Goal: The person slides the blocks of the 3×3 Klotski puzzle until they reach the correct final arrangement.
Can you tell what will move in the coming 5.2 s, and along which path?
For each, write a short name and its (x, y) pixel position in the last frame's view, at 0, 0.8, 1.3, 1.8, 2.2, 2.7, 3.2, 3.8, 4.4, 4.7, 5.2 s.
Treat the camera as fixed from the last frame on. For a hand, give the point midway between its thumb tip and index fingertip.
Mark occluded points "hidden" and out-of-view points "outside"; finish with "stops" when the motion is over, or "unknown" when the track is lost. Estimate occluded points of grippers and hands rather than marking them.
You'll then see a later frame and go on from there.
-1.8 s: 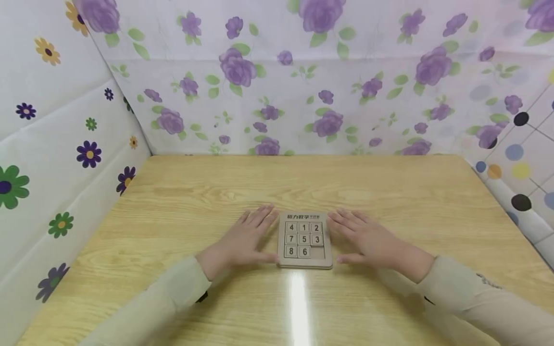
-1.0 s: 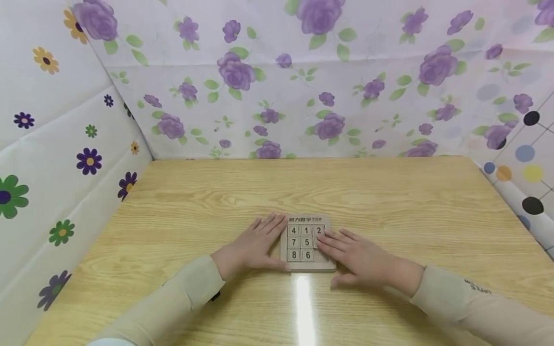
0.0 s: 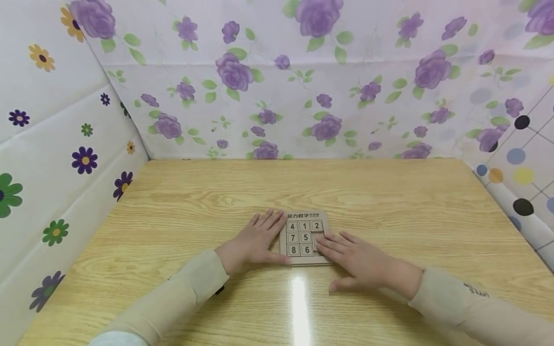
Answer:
wooden tile numbered 2: (317, 226) (317, 226) (317, 231) (318, 237) (318, 238) (318, 238) (318, 238) (318, 238) (318, 238) hidden hidden
right hand: (318, 262) (319, 242) unknown

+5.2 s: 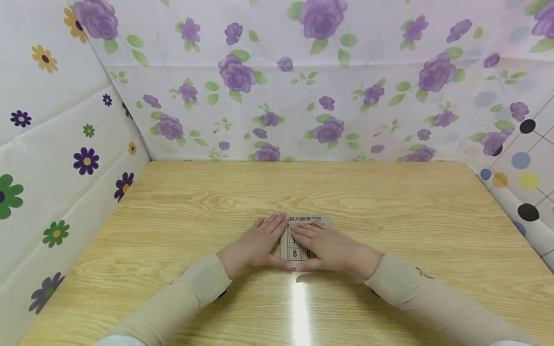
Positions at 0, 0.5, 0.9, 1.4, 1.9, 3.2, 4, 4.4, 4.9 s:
wooden tile numbered 7: (293, 242) (293, 242) (293, 242) (294, 240) hidden (294, 229) stops
wooden tile numbered 8: (294, 254) (294, 254) (294, 254) (294, 254) (294, 254) (294, 242) stops
wooden tile numbered 6: (308, 254) (308, 254) (308, 254) (308, 254) (308, 254) hidden (309, 253) (305, 252) (295, 253)
right hand: (290, 246) (300, 246) (297, 253) (293, 257) unknown

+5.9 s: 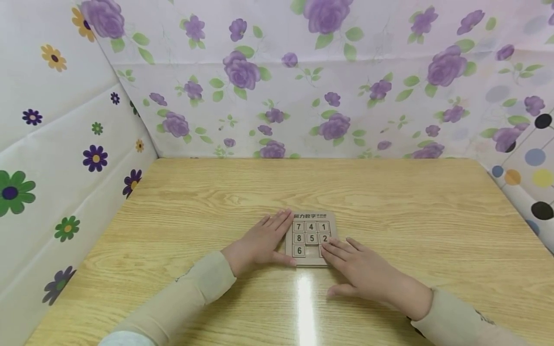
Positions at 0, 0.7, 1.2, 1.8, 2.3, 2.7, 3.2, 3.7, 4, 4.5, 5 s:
wooden tile numbered 2: (325, 238) (325, 238) (323, 238) (324, 239) (324, 248) (325, 251) stops
wooden tile numbered 5: (312, 238) (312, 238) (312, 238) (312, 238) (312, 238) (312, 238) (312, 238) (310, 239) (312, 239) (315, 239) (324, 239)
right hand: (319, 269) (308, 268) (315, 256) (323, 255) (323, 266) (323, 269) (316, 259) (305, 255) unknown

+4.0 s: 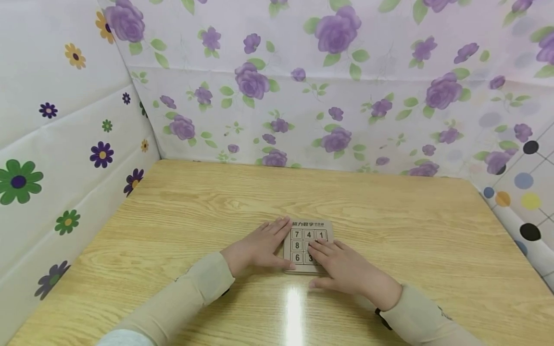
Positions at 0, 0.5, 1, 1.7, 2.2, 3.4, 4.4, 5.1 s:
wooden tile numbered 8: (297, 245) (297, 245) (297, 245) (297, 245) (298, 246) (310, 246) hidden (309, 245)
wooden tile numbered 6: (297, 258) (297, 258) (297, 258) (297, 258) (297, 258) (297, 258) (297, 246) (297, 245)
wooden tile numbered 5: (311, 246) (314, 246) (323, 247) stops

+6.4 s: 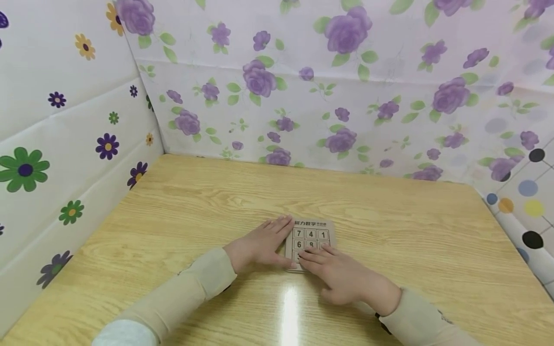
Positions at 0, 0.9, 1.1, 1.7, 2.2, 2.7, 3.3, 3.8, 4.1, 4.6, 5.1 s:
wooden tile numbered 5: (324, 244) (324, 244) (324, 244) (324, 244) (324, 244) (324, 244) (325, 245) (325, 246) (325, 246) (326, 251) (326, 257)
right hand: (307, 271) (318, 270) (322, 271) (325, 271) (317, 272) (313, 272) (318, 264) (324, 257) (324, 258) (325, 264) (326, 270)

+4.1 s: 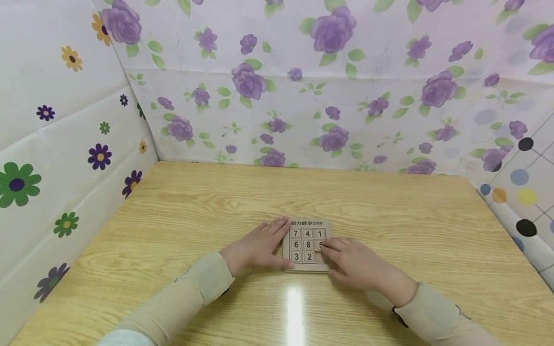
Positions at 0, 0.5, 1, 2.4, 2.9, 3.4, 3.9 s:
wooden tile numbered 5: (321, 245) (322, 249) (322, 256) stops
right hand: (321, 256) (321, 262) (323, 268) (317, 245) (318, 244) (319, 251) (318, 253)

